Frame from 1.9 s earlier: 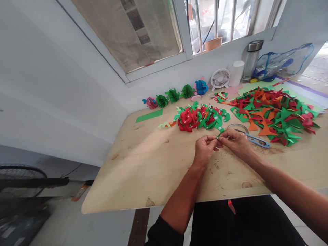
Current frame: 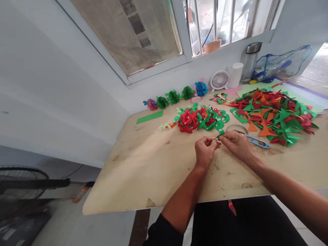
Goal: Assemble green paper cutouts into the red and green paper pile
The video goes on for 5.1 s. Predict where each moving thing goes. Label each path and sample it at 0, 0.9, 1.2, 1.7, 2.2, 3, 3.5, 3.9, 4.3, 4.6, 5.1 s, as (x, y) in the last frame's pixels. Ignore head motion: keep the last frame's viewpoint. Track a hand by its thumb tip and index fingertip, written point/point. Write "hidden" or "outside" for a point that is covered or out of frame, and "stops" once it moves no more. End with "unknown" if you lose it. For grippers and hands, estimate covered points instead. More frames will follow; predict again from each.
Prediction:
blue-handled thread snips: (255, 141) (255, 141) (255, 141) (255, 141) (255, 141) (243, 136) (246, 136) (235, 139) (227, 142) stops
green wavy paper cutout: (220, 135) (220, 134) (221, 133) (215, 134) (211, 139) (216, 145) (221, 153) stops
left hand: (219, 140)/(217, 141) (221, 138)/(219, 142) (220, 138)/(219, 142) (215, 136)/(209, 130) (211, 139)/(209, 134) (216, 139)/(207, 128) (221, 144)/(222, 135) (221, 142)/(225, 138) (216, 139)/(220, 137) (217, 140)/(221, 138) (217, 139)/(218, 140)
right hand: (220, 138)/(220, 144) (220, 135)/(226, 142) (221, 135)/(227, 143) (218, 140)/(223, 146) (218, 138)/(224, 148) (242, 131)/(242, 131) (243, 139)/(245, 136) (235, 134)/(230, 138) (226, 140)/(224, 147) (225, 142)/(227, 150) (225, 145)/(223, 148)

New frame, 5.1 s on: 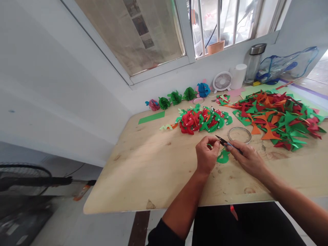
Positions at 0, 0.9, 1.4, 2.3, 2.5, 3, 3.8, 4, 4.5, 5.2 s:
left hand: (219, 142)/(220, 143) (219, 141)/(217, 141) (219, 141)/(217, 141) (210, 135)/(214, 140) (216, 140)/(215, 136) (218, 142)/(220, 137) (208, 138)/(211, 135) (217, 141)/(218, 140) stops

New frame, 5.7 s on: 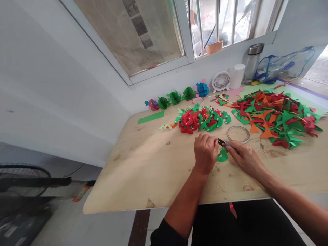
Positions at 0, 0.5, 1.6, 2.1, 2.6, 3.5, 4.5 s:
left hand: (217, 140)/(217, 143) (216, 142)/(217, 144) (214, 141)/(216, 144) (213, 141)/(216, 144) (215, 139)/(216, 139) (215, 141)/(216, 144) (209, 133)/(211, 134)

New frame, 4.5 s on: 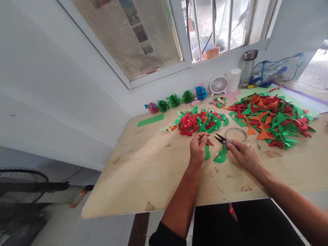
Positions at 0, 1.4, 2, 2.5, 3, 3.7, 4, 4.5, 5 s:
blue-handled thread snips: (227, 142) (227, 142) (231, 147) hidden hidden hidden (228, 143) (231, 139) (231, 138)
left hand: (207, 135)/(209, 136) (208, 136)/(210, 145) (253, 107)/(257, 109) (263, 105)/(268, 107) (266, 107)/(270, 109) (272, 102)/(278, 101) (266, 99)/(269, 104) (223, 130)/(225, 128) (217, 136)/(215, 137)
right hand: (226, 144)/(225, 150) (226, 144)/(225, 150) (227, 145)/(225, 152) (227, 148)/(226, 153) (229, 151)/(225, 153) (230, 149)/(227, 153) (228, 142)/(226, 150) (230, 140)/(226, 145) (231, 140)/(227, 142)

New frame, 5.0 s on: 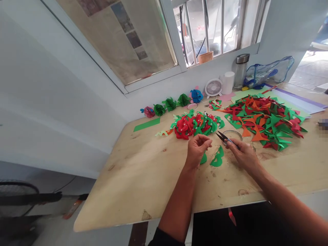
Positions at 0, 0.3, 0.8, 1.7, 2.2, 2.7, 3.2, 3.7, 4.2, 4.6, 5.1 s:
blue-handled thread snips: (227, 141) (228, 141) (229, 141) (235, 146) (234, 147) hidden hidden hidden hidden (239, 151) (239, 151)
green wavy paper cutout: (218, 158) (218, 158) (219, 154) (208, 145) (210, 144) (226, 143) (226, 145) (225, 142) (221, 148) (214, 159) (214, 161)
left hand: (212, 140)/(210, 141) (215, 143)/(213, 150) (215, 153)/(213, 156) (206, 140)/(204, 144) (207, 140)/(206, 145) (223, 147)/(221, 150) (216, 145)/(218, 145) (226, 151)/(219, 134) (199, 138)/(200, 135) (206, 163)/(203, 157) (204, 164)/(202, 159)
right hand: (227, 143)/(223, 145) (227, 142)/(224, 143) (229, 141)/(225, 143) (233, 148)/(233, 144) (233, 144)/(234, 143) (226, 151)/(227, 155) (231, 147)/(230, 152) (229, 148)/(229, 153) (226, 152)/(226, 156) (219, 159)/(220, 163) (218, 158)/(218, 160)

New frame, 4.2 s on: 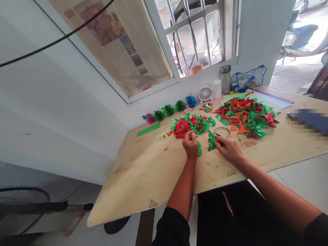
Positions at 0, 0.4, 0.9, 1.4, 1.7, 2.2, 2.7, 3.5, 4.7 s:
blue-handled thread snips: hidden (226, 142) (226, 142) (223, 141) (226, 138) (238, 128) (241, 130) (234, 128) (233, 129)
green wavy paper cutout: (211, 141) (207, 151) (207, 152) (207, 152) (209, 152) hidden hidden hidden hidden
green wavy paper cutout: (199, 149) (199, 150) (199, 149) (194, 149) (193, 145) stops
left hand: (193, 134)/(194, 132) (200, 155)/(198, 151) (200, 157)/(197, 153) (197, 152)/(196, 150) (210, 144)/(210, 143) (219, 142)/(220, 142) (219, 139)/(220, 137) (221, 139)/(224, 138) (222, 138)/(223, 133)
right hand: (215, 143)/(216, 147) (211, 150)/(212, 154) (210, 150)/(211, 152) (223, 144)/(224, 141) (229, 140)/(226, 137) (239, 130)/(240, 129) (235, 130)/(236, 130) (225, 133)/(226, 133) (225, 133)/(228, 135)

